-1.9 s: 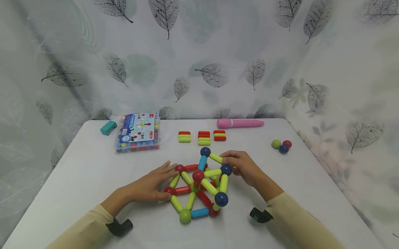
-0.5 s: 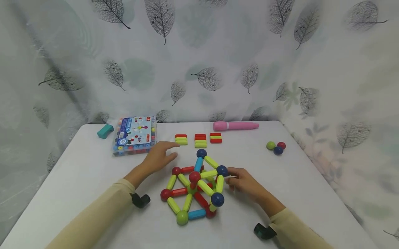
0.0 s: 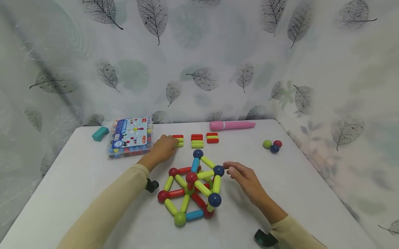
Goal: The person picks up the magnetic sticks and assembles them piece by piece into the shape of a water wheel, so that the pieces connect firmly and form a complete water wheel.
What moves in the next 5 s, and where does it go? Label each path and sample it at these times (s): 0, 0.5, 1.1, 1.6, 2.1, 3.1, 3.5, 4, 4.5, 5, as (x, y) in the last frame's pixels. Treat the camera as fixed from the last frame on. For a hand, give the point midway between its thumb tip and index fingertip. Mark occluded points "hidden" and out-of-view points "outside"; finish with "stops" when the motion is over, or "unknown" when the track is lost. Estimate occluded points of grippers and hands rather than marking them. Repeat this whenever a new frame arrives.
yellow-green magnetic stick: (180, 145) (177, 148) (172, 157) (171, 165) (169, 165) stops
left hand: (179, 147) (177, 150) (175, 158) (175, 167) (173, 165) (169, 186) (170, 184) (168, 190) (167, 176) (167, 178)
right hand: (227, 167) (228, 168) (229, 169) (227, 169) (225, 167) (223, 167) (223, 168) (220, 173) (220, 184) (223, 167)

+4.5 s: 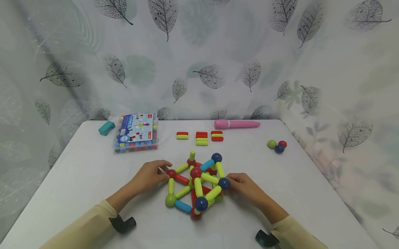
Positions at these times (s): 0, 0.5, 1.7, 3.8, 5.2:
yellow-green magnetic stick: (201, 143) (201, 143) (202, 146) (198, 162) (198, 162)
dark blue magnetic ball: (279, 149) (279, 149) (279, 149) hidden (203, 148)
left hand: (172, 172) (172, 174) (175, 187) stops
right hand: (225, 182) (228, 165) (206, 146) unknown

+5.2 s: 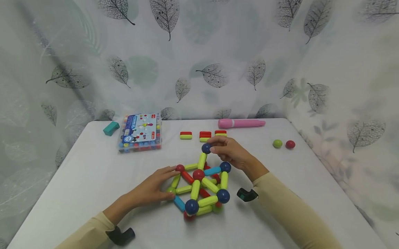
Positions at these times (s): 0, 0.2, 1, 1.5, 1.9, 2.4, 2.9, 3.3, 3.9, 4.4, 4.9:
red magnetic stick: hidden hidden hidden hidden hidden (219, 138) (220, 140) (217, 148) (215, 160) (217, 190) (217, 190)
right hand: (211, 146) (209, 148) (202, 151) (200, 151) (212, 136) (226, 137) (224, 142) (221, 147) (217, 157) (219, 163) (227, 184)

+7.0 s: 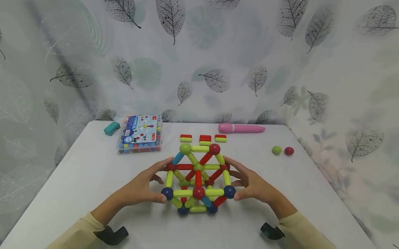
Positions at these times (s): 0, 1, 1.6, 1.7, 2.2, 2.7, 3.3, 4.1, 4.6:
yellow-green magnetic stick: (205, 143) (205, 143) (205, 143) (205, 143) (205, 143) (205, 143) (204, 143) (204, 145) (217, 138)
right hand: (228, 174) (226, 176) (227, 175) (227, 175) (228, 174) (227, 136) (207, 143) (207, 145) (218, 138)

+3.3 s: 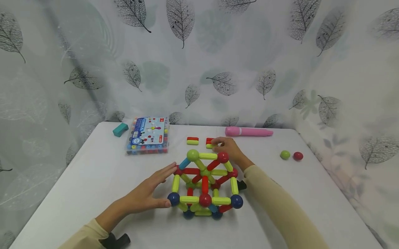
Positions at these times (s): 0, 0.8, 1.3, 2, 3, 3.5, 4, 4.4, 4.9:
yellow-green magnetic stick: (211, 146) (211, 148) (225, 141) (216, 191) stops
red magnetic ball: (298, 156) (298, 156) (298, 156) (298, 156) (298, 156) (298, 156) (270, 167) (238, 178) (227, 185)
right hand: (214, 146) (213, 148) (225, 141) (219, 189) (225, 185) unknown

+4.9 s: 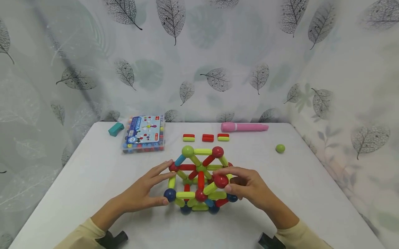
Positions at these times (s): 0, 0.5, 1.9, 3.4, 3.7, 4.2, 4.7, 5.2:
yellow-green magnetic stick: (223, 139) (223, 139) (233, 129) (194, 187) stops
green magnetic ball: (280, 148) (280, 148) (280, 148) (280, 148) (280, 148) (280, 148) (280, 148) (256, 125)
right hand: (223, 179) (234, 135) (232, 129) (188, 179) (201, 161) (282, 121) (283, 146) (259, 127)

